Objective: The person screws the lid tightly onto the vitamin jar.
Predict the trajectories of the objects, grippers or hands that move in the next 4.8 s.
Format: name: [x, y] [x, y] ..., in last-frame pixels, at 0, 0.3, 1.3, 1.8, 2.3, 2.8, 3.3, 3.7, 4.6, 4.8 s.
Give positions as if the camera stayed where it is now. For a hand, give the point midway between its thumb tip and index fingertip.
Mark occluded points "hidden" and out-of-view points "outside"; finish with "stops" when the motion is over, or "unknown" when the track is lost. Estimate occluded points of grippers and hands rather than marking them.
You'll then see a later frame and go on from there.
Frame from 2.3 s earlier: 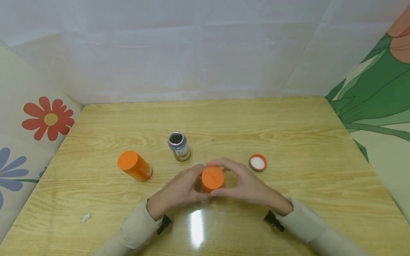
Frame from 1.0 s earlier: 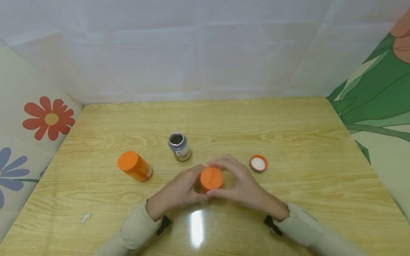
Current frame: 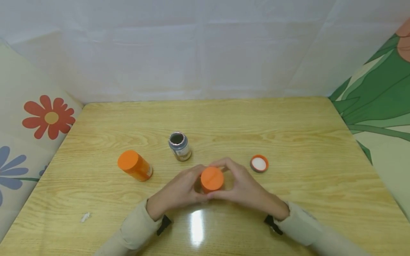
orange vitamin bottle with orange lid: [212, 180] [211, 180] [211, 180] [211, 180] [211, 180] [211, 180] [211, 179] [211, 180] [193, 171] [187, 168]
left hand: [214, 187] [215, 187] [214, 188] [214, 188] [215, 188] [214, 187] [213, 188] [214, 187] [200, 176] [194, 173]
right hand: [210, 183] [210, 182] [210, 183] [209, 183] [210, 182] [209, 182] [209, 183] [210, 183] [221, 175] [223, 173]

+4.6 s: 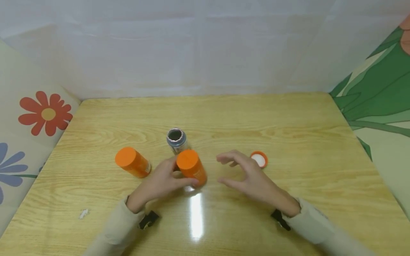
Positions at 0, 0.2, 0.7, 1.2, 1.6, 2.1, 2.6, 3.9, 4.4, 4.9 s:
orange vitamin bottle with orange lid: [192, 167] [186, 164] [173, 161] [164, 156] [157, 148] [154, 144] [153, 142] [155, 136] stops
orange vitamin bottle with orange lid: [133, 162] [133, 162] [133, 162] [125, 158] [122, 156] [120, 155] [119, 155] [123, 157] stops
left hand: [198, 173] [193, 169] [180, 166] [168, 160] [159, 152] [153, 147] [152, 146] [173, 148] [181, 143] [182, 143]
right hand: [219, 171] [221, 170] [229, 166] [236, 162] [245, 159] [251, 158] [254, 157] [260, 156] [260, 159] [259, 161]

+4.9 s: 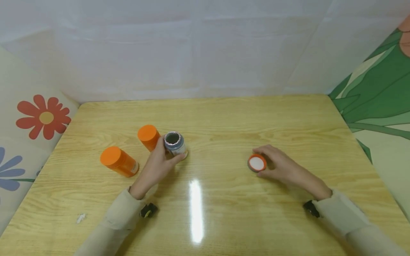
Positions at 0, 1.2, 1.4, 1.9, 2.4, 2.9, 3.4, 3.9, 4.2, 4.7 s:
blue-gray vitamin jar: [176, 145] [184, 152] [186, 155] [194, 162] [201, 170] [205, 175] [208, 179] stops
gray and orange lid with white liner: [257, 163] [251, 162] [250, 163] [246, 165] [242, 167] [241, 168] [240, 169] stops
left hand: [179, 146] [188, 154] [191, 158] [198, 166] [206, 176] [209, 180] [213, 184] stops
right hand: [258, 165] [252, 163] [250, 164] [246, 166] [243, 169] [242, 169] [240, 171] stops

